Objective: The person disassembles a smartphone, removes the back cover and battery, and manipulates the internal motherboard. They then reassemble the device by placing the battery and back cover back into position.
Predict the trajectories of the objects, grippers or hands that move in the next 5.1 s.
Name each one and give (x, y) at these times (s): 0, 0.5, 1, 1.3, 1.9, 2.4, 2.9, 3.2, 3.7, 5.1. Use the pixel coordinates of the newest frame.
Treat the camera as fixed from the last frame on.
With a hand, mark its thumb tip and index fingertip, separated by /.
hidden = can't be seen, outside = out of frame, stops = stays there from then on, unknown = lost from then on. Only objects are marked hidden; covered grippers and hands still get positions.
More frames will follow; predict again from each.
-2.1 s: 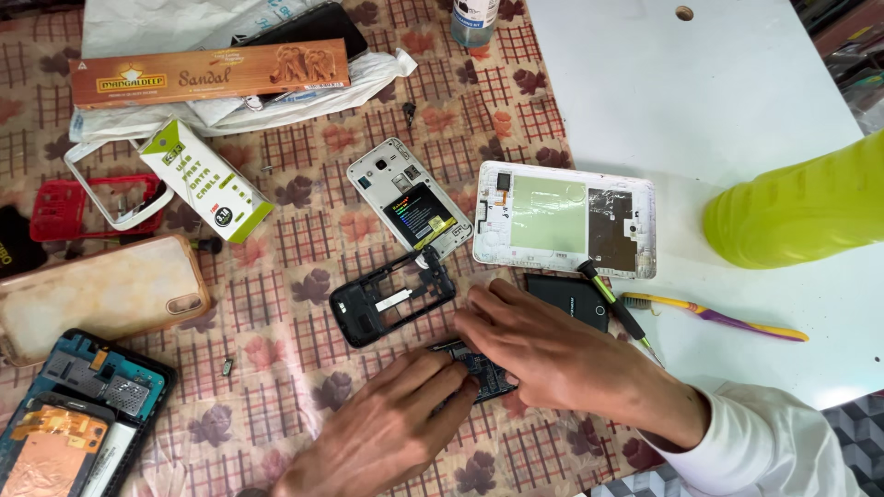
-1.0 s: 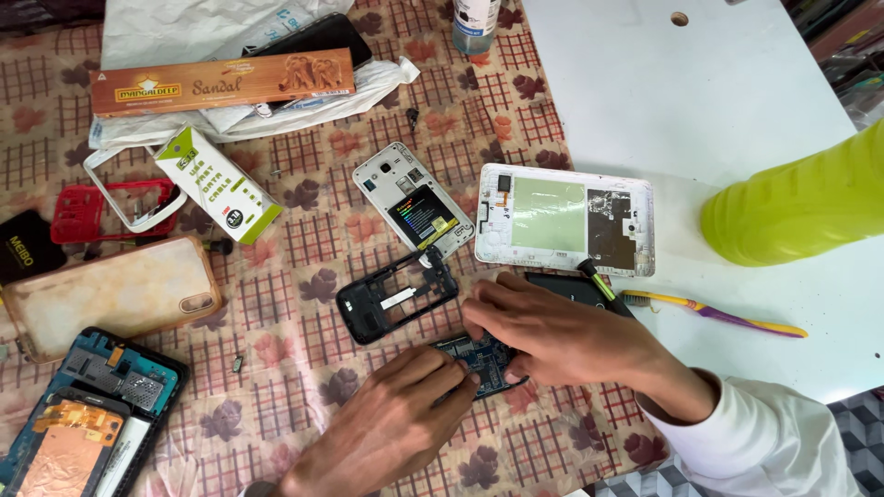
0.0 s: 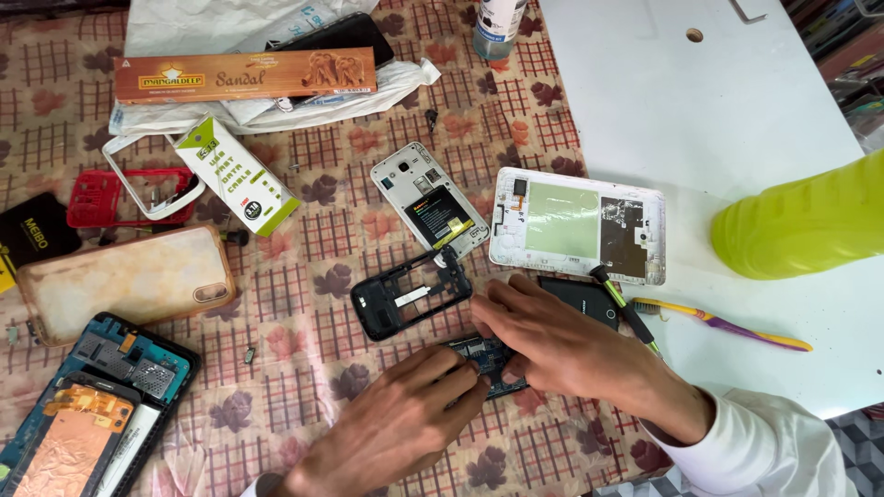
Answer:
left hand: (438, 404)/(476, 386) (458, 412)/(449, 399) (456, 409)/(450, 399) (450, 412)/(446, 403) (446, 415)/(446, 404) (433, 412)/(442, 411) (437, 412)/(443, 411) (437, 414)/(442, 411) (458, 400)/(452, 400) (454, 403)/(461, 395)
right hand: (511, 368)/(467, 303) (514, 378)/(476, 308) (496, 357)/(497, 322) (493, 346)/(505, 317) (498, 336)/(496, 322) (507, 334)/(492, 314) (499, 344)/(507, 322) (502, 354)/(499, 327) (511, 370)/(471, 319) (522, 384)/(473, 311)

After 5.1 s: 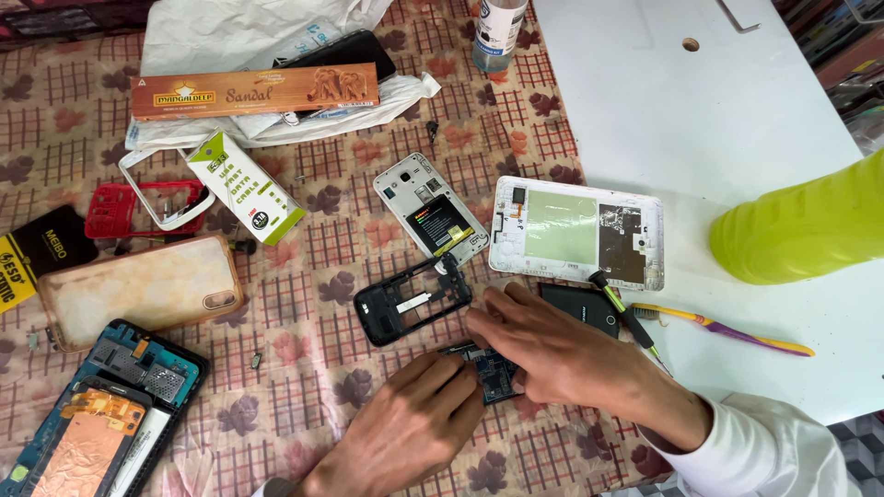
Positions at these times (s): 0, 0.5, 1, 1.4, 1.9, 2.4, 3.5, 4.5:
left hand: (456, 407)/(463, 399) (449, 411)/(455, 410) (448, 419)/(454, 415) (446, 420)/(457, 410) (451, 416)/(455, 414) (450, 418)/(457, 411) (448, 405)/(458, 401) (441, 425)/(445, 399)
right hand: (524, 387)/(474, 316) (523, 410)/(478, 329) (538, 379)/(481, 319) (535, 395)/(485, 325) (541, 381)/(492, 335) (528, 398)/(488, 330) (519, 399)/(474, 322) (512, 388)/(482, 338)

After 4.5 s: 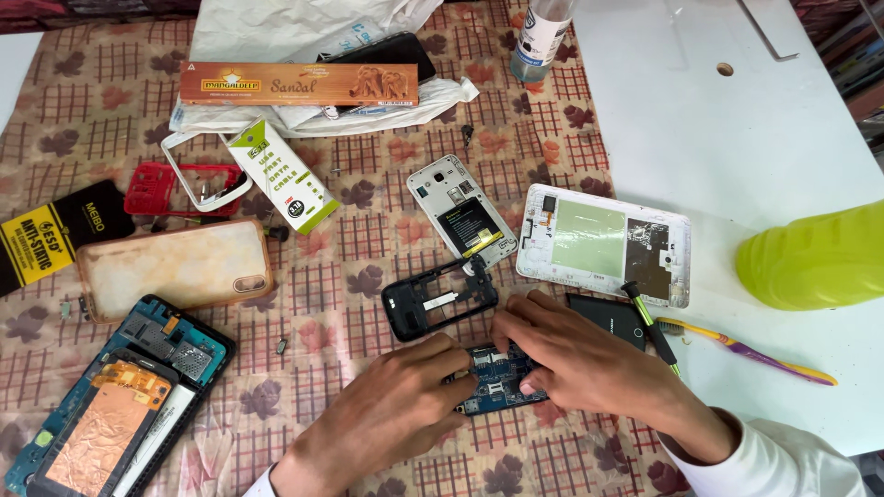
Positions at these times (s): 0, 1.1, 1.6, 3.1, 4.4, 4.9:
black plastic phone midframe: (439, 298) (439, 298) (439, 298) (435, 298) (450, 299) (474, 339)
left hand: (456, 422)/(460, 397) (452, 416)/(468, 372) (459, 424)/(460, 377) (467, 411)/(464, 384) (446, 361)/(438, 319) (443, 356)/(440, 302)
right hand: (527, 390)/(500, 339) (536, 407)/(493, 330) (515, 408)/(496, 341) (508, 387)/(492, 317) (476, 339)/(475, 309) (515, 322)/(509, 322)

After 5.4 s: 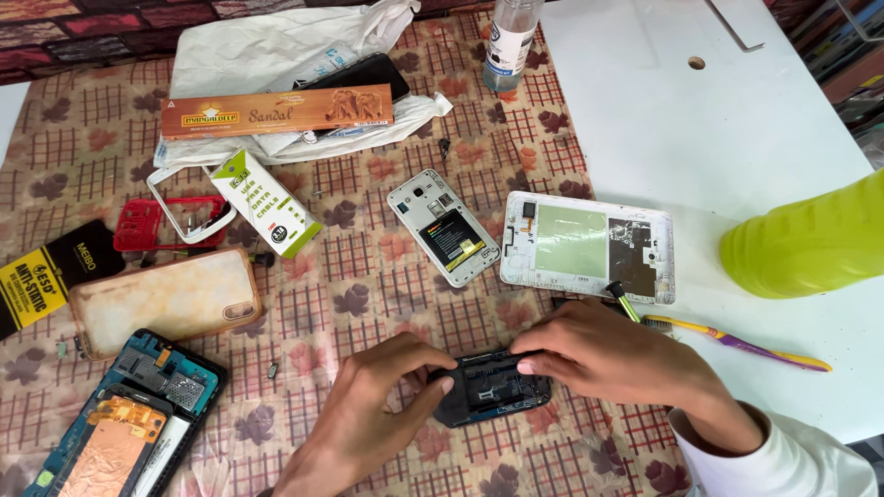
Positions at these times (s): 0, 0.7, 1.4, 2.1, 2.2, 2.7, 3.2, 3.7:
left hand: (447, 386)/(450, 370) (452, 437)/(461, 362) (455, 440)/(470, 368) (458, 445)/(469, 377) (458, 443)/(472, 376) (481, 427)/(478, 377) (484, 426)/(473, 389) (478, 425)/(474, 394)
right hand: (527, 373)/(512, 356) (540, 412)/(506, 348) (543, 427)/(533, 369) (544, 432)/(535, 380) (540, 433)/(538, 380) (542, 424)/(542, 377) (537, 428)/(542, 379) (538, 421)/(531, 380)

